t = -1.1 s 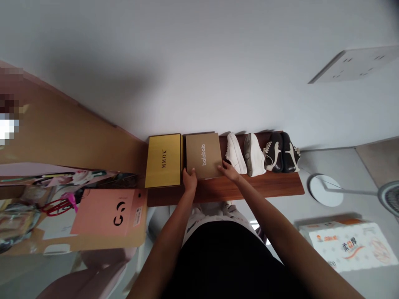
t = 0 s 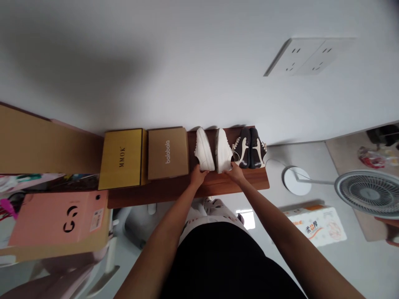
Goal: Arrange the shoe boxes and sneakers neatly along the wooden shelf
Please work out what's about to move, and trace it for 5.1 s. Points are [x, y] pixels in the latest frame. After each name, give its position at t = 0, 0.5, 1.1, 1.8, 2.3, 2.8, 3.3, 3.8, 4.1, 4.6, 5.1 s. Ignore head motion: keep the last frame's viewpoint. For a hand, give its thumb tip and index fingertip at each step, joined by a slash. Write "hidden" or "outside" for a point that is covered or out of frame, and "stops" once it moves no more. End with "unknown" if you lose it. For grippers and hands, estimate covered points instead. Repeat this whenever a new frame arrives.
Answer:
white sneaker: [223, 151] [223, 151] [220, 150] [216, 148] stops
left hand: [207, 173]/[203, 169] [207, 171]/[206, 167] [205, 171]/[207, 169] [204, 167]/[207, 168] [210, 168]/[210, 164] [239, 169]/[237, 164] [243, 166]/[242, 162] [241, 161]/[240, 160] [242, 162]/[242, 160] [226, 165]/[229, 159] [135, 189]/[138, 190]
right hand: [223, 172]/[227, 167] [225, 171]/[228, 167] [218, 172]/[218, 167] [213, 165]/[212, 163] [217, 166]/[218, 161] [254, 166]/[256, 166] [253, 164]/[255, 162] [251, 163]/[250, 161] [250, 161]/[249, 160] [242, 164]/[242, 159] [181, 180]/[183, 181]

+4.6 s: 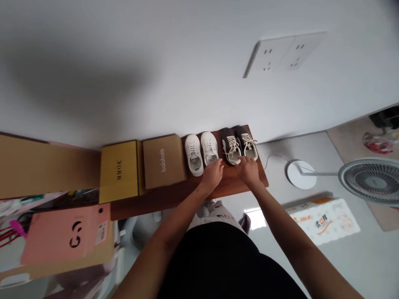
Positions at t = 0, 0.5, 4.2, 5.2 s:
left hand: [221, 168]/[223, 161] [134, 200]/[137, 201] [155, 204]/[158, 202] unknown
right hand: [237, 165]/[237, 160] [178, 187]/[181, 188] [177, 190]/[179, 187] unknown

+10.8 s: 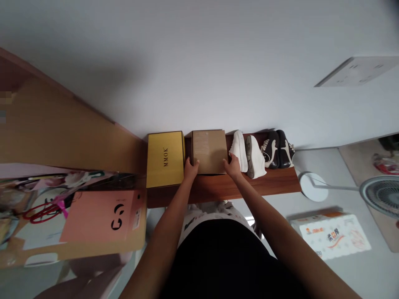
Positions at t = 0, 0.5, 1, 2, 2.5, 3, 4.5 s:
left hand: [198, 161]/[190, 157] [199, 159]/[198, 159] [195, 164]/[194, 164] [202, 168]/[194, 160] unknown
right hand: [224, 159]/[227, 153] [220, 158]/[222, 155] [223, 159]/[225, 158] [209, 169]/[209, 158] [215, 167]/[214, 157] [233, 166]/[230, 155] unknown

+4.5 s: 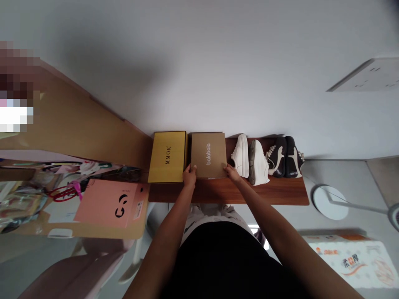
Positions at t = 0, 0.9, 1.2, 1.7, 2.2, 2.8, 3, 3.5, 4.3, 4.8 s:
white sneaker: [258, 162] [258, 162] [260, 161] [254, 159] [254, 155] [252, 154] [253, 153] [252, 156] stops
left hand: [196, 166]/[193, 163] [244, 177]/[237, 170] [244, 176]/[239, 171] [245, 177]/[243, 174] [245, 173]/[245, 171] [240, 172]/[241, 170] [240, 173]/[240, 171] [268, 180]/[270, 175] [278, 174]/[275, 171] [279, 169]/[277, 169]

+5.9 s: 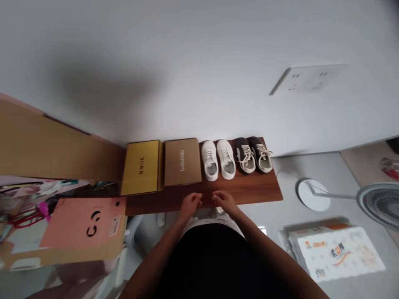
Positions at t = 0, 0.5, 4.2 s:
left hand: [199, 194]/[202, 199] [127, 189]/[127, 191] [198, 200]/[201, 196]
right hand: [213, 195]/[212, 195] [187, 182]/[195, 182] unknown

